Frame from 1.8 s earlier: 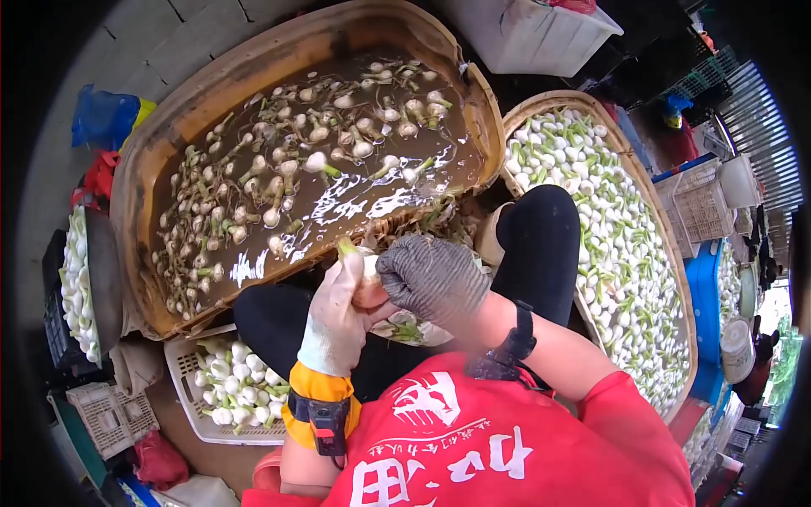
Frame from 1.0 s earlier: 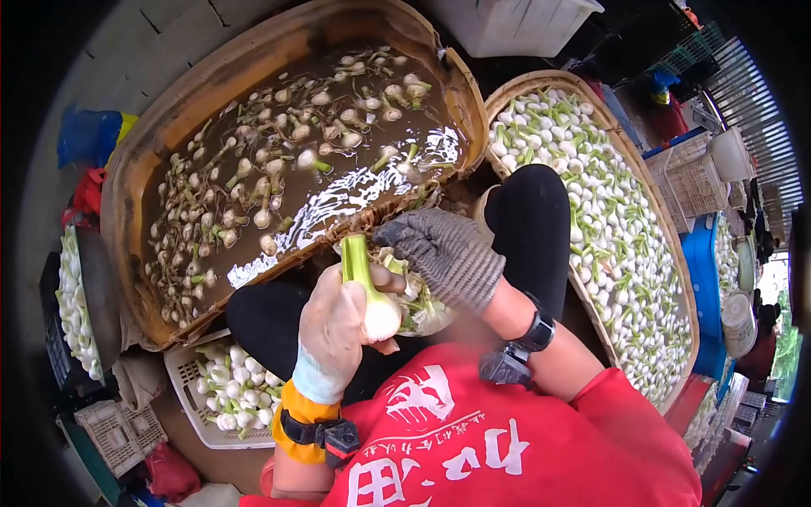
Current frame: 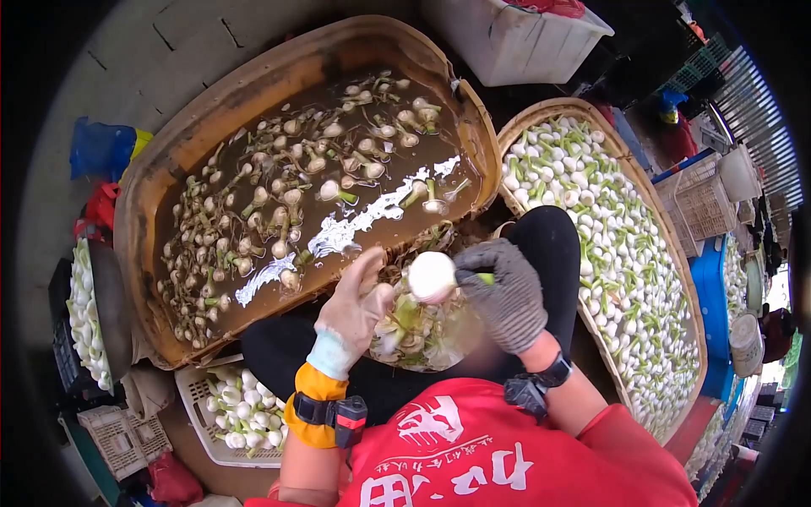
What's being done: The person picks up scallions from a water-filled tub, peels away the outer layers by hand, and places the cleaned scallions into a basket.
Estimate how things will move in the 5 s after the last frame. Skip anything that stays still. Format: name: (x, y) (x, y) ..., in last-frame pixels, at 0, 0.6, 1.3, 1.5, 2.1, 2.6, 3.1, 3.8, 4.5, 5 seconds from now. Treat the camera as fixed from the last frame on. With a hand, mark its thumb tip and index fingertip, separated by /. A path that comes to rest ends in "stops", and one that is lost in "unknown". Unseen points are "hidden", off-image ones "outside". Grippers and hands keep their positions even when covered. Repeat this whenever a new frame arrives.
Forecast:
large scallion bulb with green stem: (332, 191) (332, 191) (362, 220) (354, 231) (365, 294) (365, 307) (385, 355) (408, 332) (421, 293) (405, 282)
left hand: (390, 294)/(377, 262) (194, 318)/(200, 321) (363, 195)/(371, 202) (332, 195)/(370, 205) (327, 261)/(367, 259) (315, 284)/(372, 271) (366, 359)/(406, 306) (394, 322)/(396, 304) (304, 340)/(324, 335) (379, 286)/(411, 258)
right hand: (458, 281)/(463, 265) (400, 302)/(404, 297) (413, 259)/(412, 258) (405, 249)/(397, 234) (397, 294)/(401, 283) (401, 316)/(406, 294) (459, 217)/(472, 221) (382, 309)/(402, 284) (468, 280)/(452, 251) (430, 255)/(426, 222)

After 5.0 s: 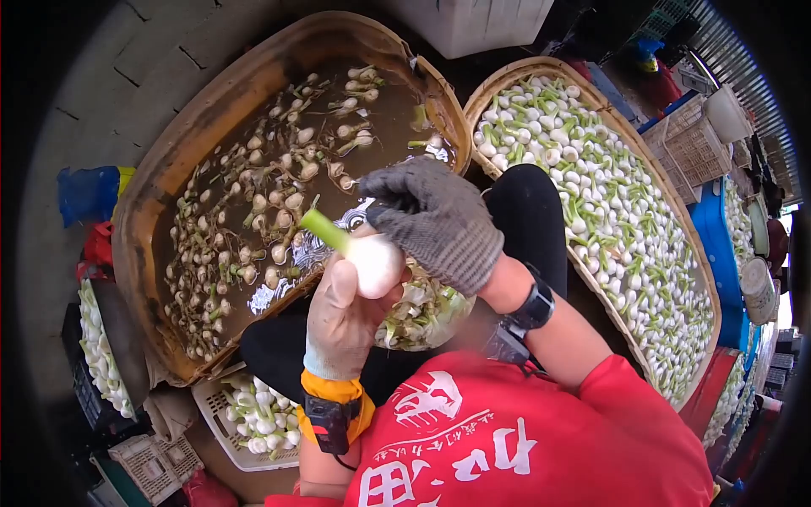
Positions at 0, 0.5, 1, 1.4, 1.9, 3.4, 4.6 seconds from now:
large scallion bulb with green stem: (367, 262) (339, 278) (331, 287) (330, 306) (292, 316) hidden hidden
scallion bulb with brownish skin: hidden (295, 201) (295, 201) (295, 201) (295, 201) (305, 223) (347, 329)
left hand: (335, 269)/(372, 238) (347, 302)/(331, 256) (342, 319)/(318, 259) (334, 343)/(311, 260) (244, 290)/(270, 237) (276, 215)/(321, 206) (310, 302)/(356, 294)
right hand: (380, 232)/(372, 201) (386, 296)/(372, 283) (373, 308)/(369, 273) (370, 300)/(373, 290) (419, 235)/(419, 218) (348, 245)/(339, 235) (364, 210)/(374, 206)

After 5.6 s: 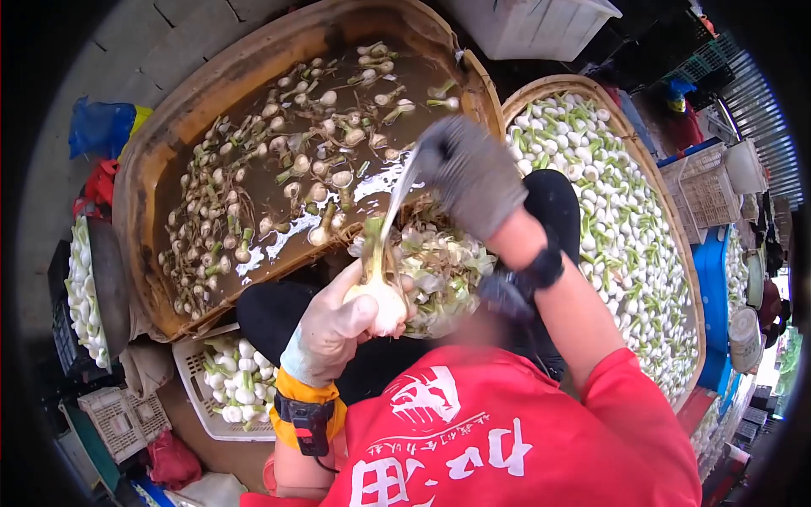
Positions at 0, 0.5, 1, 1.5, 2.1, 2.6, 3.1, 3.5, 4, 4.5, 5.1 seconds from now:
scallion bulb with brownish skin: (376, 299) (401, 294) (454, 268) (386, 239) hidden hidden hidden hidden hidden hidden hidden
white scallion bulb with green stem: (341, 181) (341, 181) (341, 181) (341, 181) (341, 181) (355, 192) (377, 227) (380, 262) (372, 304) (404, 314) (392, 306)
left hand: (361, 293)/(394, 256) (384, 276)/(408, 277) (329, 252)/(344, 247) (380, 243)/(366, 214) (273, 217)/(276, 210) (354, 174)/(361, 190) (344, 207)/(389, 215) (353, 235)/(392, 252) (383, 308)/(386, 276) (374, 294)/(392, 279) (361, 268)/(362, 256)
right hand: (418, 152)/(427, 151) (421, 230)/(414, 223) (465, 236)/(458, 231) (450, 214)/(443, 225) (413, 210)/(426, 194) (419, 231)/(411, 220) (408, 245)/(388, 219) (399, 281)/(389, 263) (498, 121)/(498, 122) (379, 294)/(398, 265) (383, 296)/(383, 251)

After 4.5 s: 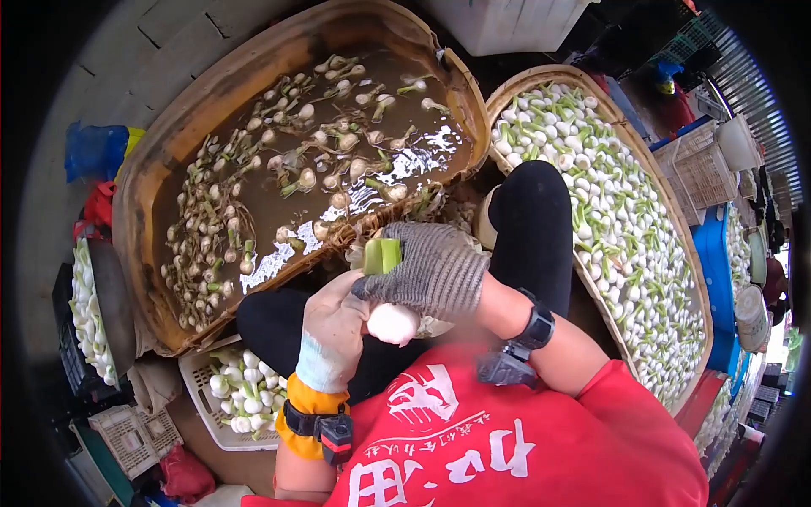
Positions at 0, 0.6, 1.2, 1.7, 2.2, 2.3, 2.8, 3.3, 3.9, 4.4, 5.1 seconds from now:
white scallion bulb with green stem: (392, 314) (378, 310) (492, 175) hidden hidden hidden hidden hidden hidden hidden hidden
small scallion bulb with green stem: hidden (354, 197) (354, 197) (354, 197) (368, 191) (356, 184) (372, 236) (375, 290) (395, 307) hidden hidden
white scallion bulb with green stem: hidden hidden hidden hidden hidden hidden hidden hidden (368, 201) (368, 201) (395, 201)
left hand: (360, 296)/(378, 281) (345, 271)/(345, 259) (316, 277)/(328, 273) (316, 203)/(319, 201) (369, 188)/(375, 198) (339, 153)/(372, 179) (345, 212)/(383, 222) (388, 281)/(399, 269) (377, 270)/(391, 267) (368, 270)/(366, 270) (391, 212)/(391, 205)
right hand: (362, 296)/(382, 266) (363, 297)/(365, 253) (508, 155)/(508, 143) (430, 224)/(445, 225) (425, 214)/(411, 202) (415, 214)/(402, 204) (396, 246)/(391, 229) (468, 142)/(469, 144) (381, 277)/(404, 261) (532, 150)/(548, 146) (434, 206)/(443, 207)

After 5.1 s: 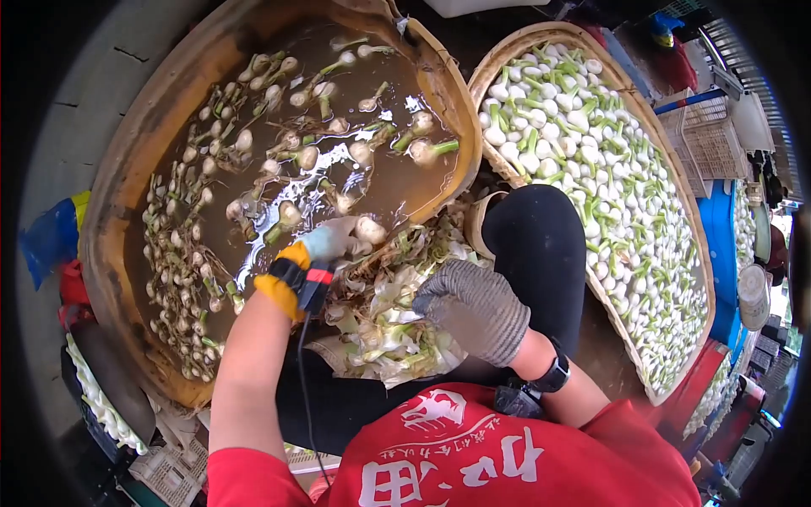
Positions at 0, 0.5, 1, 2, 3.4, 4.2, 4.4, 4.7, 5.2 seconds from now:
white scallion bulb with green stem: (369, 231) (376, 351) (338, 384) (388, 448) hidden hidden hidden hidden hidden
scallion bulb with thick green stem: (288, 217) (288, 217) (288, 217) (288, 217) (340, 233) (348, 426) (327, 445) (329, 478) (385, 454)
left hand: (366, 249)/(366, 234) (352, 334)/(327, 307) (295, 387)/(341, 362) (369, 455)/(395, 432) (335, 200)/(352, 224) (335, 407)/(325, 374) (283, 419)/(282, 364) (282, 445)/(299, 401) (368, 419)/(372, 401)
right hand: (415, 310)/(427, 298) (372, 398)/(367, 335) (367, 394)/(359, 380) (372, 456)/(382, 424) (405, 305)/(407, 296) (368, 384)/(376, 372) (354, 411)/(362, 400) (405, 254)/(410, 240) (346, 410)/(369, 371)

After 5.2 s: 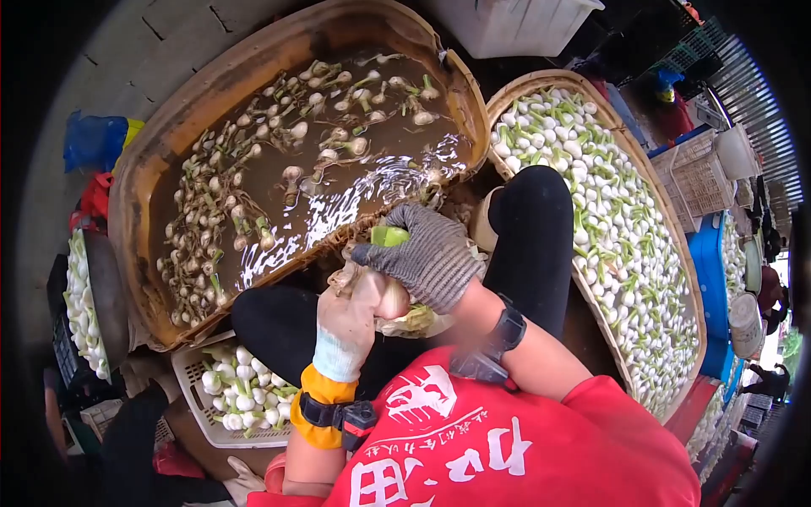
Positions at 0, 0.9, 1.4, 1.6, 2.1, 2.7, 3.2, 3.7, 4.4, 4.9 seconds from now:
scallion bulb with thick green stem: (390, 292) (442, 224) (331, 237) (184, 311) hidden hidden hidden hidden hidden hidden
white scallion bulb with green stem: (266, 237) (266, 237) (266, 237) (266, 237) (266, 237) (337, 189) (365, 237) (372, 284) (418, 244) (257, 249)
left hand: (377, 277)/(383, 270) (319, 240)/(314, 218) (301, 223)/(336, 209) (163, 311)/(170, 299) (233, 222)/(238, 232) (321, 165)/(348, 166) (338, 226)/(368, 223) (368, 264)/(382, 238) (294, 241)/(302, 235) (248, 246)/(253, 236)
right hand: (362, 257)/(388, 236) (480, 220)/(487, 215) (390, 240)/(393, 235) (415, 256)/(416, 245) (422, 236)/(419, 230) (390, 209)/(383, 196) (385, 245)/(390, 236) (448, 163)/(453, 165) (449, 249)/(455, 232) (400, 243)/(408, 222)

